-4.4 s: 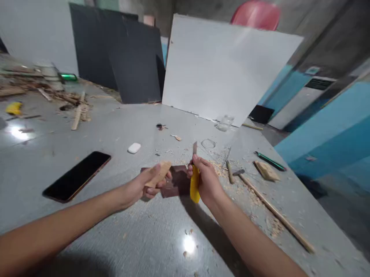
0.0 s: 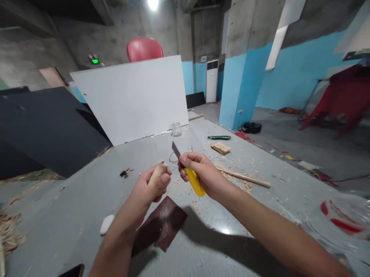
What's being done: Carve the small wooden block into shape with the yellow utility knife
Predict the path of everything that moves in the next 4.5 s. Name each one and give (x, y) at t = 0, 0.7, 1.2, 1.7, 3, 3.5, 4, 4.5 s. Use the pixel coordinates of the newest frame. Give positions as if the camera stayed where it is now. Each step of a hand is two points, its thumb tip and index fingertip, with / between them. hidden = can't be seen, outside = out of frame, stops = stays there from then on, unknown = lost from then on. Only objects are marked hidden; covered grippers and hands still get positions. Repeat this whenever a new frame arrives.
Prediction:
small carved wooden block: (158, 174) (148, 183) (154, 182) (163, 184) (161, 185) (166, 186) (167, 185) (161, 179)
yellow utility knife: (190, 172) (192, 191) (192, 190) (191, 202) (195, 225) (195, 214) (192, 197) (192, 196)
left hand: (171, 171)/(172, 176) (145, 161)/(164, 173) (139, 162)/(170, 168) (186, 209)/(181, 166) (186, 221)/(179, 176) (188, 213)/(178, 191) (188, 185)/(177, 187) (181, 189)/(172, 173)
right hand: (179, 156)/(182, 168) (181, 162)/(179, 177) (179, 167)/(181, 181) (172, 189)/(174, 203) (175, 201)/(180, 230) (176, 200)/(187, 218) (177, 185)/(188, 197) (177, 177)/(184, 192)

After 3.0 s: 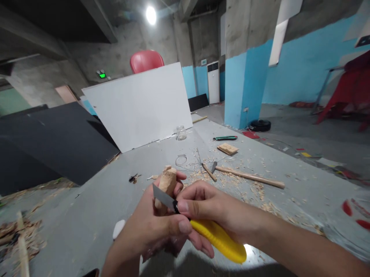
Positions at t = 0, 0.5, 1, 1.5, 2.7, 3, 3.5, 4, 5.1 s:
small carved wooden block: (165, 187) (171, 188) (173, 187) (167, 182) (170, 174) (170, 173) (171, 222) (176, 233) (182, 240)
yellow utility knife: (199, 225) (199, 214) (196, 198) (197, 196) (207, 178) (206, 183) (201, 207) (191, 233) (197, 230)
left hand: (190, 220)/(183, 178) (193, 214)/(183, 193) (193, 186)/(182, 189) (186, 191)/(177, 176) (172, 175)/(166, 166) (172, 174)/(168, 166) (174, 227)/(173, 225) (177, 235)/(174, 239) (184, 241)/(181, 243)
right hand: (179, 201)/(186, 230) (180, 200)/(193, 219) (181, 186)/(193, 199) (181, 179)/(189, 193) (208, 153)/(201, 154) (197, 154)/(199, 159) (199, 211)/(198, 210) (189, 236)/(197, 242) (192, 232)/(201, 242)

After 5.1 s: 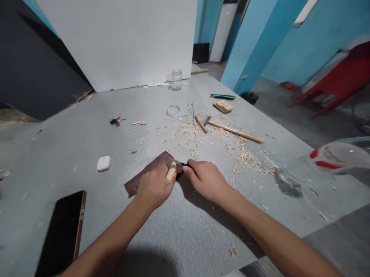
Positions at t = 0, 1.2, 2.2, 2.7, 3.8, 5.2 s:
small carved wooden block: (171, 172) (171, 174) (170, 176) (170, 175) (166, 166) (174, 168)
yellow utility knife: (187, 165) (189, 173) (187, 174) (191, 172) (195, 162) (197, 162)
left hand: (173, 173)/(169, 175) (173, 174)/(168, 182) (174, 174)/(171, 181) (174, 174)/(172, 182) (168, 169)/(165, 158) (175, 178)/(175, 167)
right hand: (184, 166)/(189, 173) (187, 175)/(188, 180) (188, 175)/(187, 179) (189, 173)/(188, 172) (195, 167)/(190, 156) (194, 162)/(194, 151)

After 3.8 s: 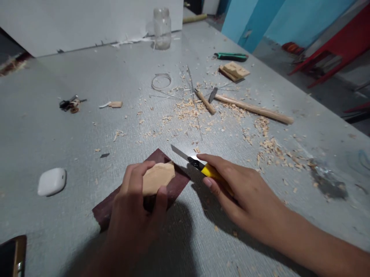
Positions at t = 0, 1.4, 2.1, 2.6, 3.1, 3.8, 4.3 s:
small carved wooden block: (158, 178) (171, 177) (171, 177) (175, 178) (173, 177) (170, 179) (172, 176)
yellow utility knife: (206, 169) (210, 172) (196, 179) (205, 184) (203, 181) (197, 176) (196, 174)
left hand: (162, 183)/(154, 165) (173, 191)/(173, 177) (172, 193)/(172, 180) (175, 196)/(176, 181) (175, 197)/(177, 188) (176, 191)/(174, 179) (173, 192)/(174, 178)
right hand: (207, 179)/(197, 159) (207, 173)/(202, 151) (201, 187)/(196, 187) (214, 195)/(207, 198) (211, 190)/(204, 193) (199, 183)/(193, 182) (202, 184)/(193, 171)

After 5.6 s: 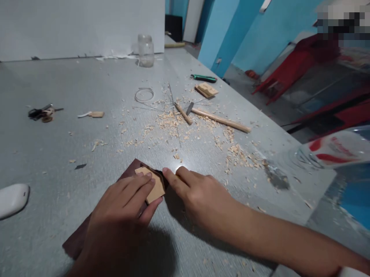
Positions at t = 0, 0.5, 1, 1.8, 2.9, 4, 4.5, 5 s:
yellow utility knife: (162, 175) (158, 173) (173, 180) (180, 183) (179, 182) (168, 175) (170, 172) (162, 159)
dark red sandpaper sheet: (112, 205) (112, 205) (113, 198) (113, 192) (113, 191) (110, 207) stops
right hand: (183, 191)/(164, 169) (177, 192)/(163, 172) (179, 188)/(164, 175) (188, 194)/(169, 180) (184, 191)/(170, 177) (176, 187)/(165, 178) (177, 181)/(161, 171) (172, 167)/(157, 162)

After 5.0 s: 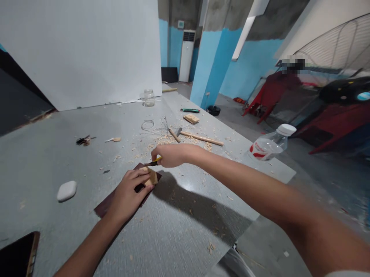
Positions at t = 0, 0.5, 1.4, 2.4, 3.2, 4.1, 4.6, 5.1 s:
small carved wooden block: (150, 176) (147, 177) (149, 177) (150, 177) (150, 174) (143, 171) (140, 172) (140, 173)
yellow utility knife: (157, 161) (154, 157) (164, 167) (168, 173) (164, 173) (166, 173) (167, 174) (165, 179)
dark red sandpaper sheet: (124, 190) (124, 190) (124, 190) (126, 186) stops
left hand: (151, 183)/(155, 176) (153, 183)/(157, 177) (152, 183)/(153, 176) (152, 185)/(153, 174) (149, 186)/(154, 174) (140, 181)/(147, 175) (146, 178)/(139, 171) (138, 182)/(139, 171)
right hand: (162, 165)/(155, 164) (152, 159)/(154, 163) (168, 172)/(160, 169) (170, 178)/(165, 171) (169, 177)/(162, 173) (169, 178)/(165, 171) (169, 178)/(166, 173) (168, 181)/(163, 179)

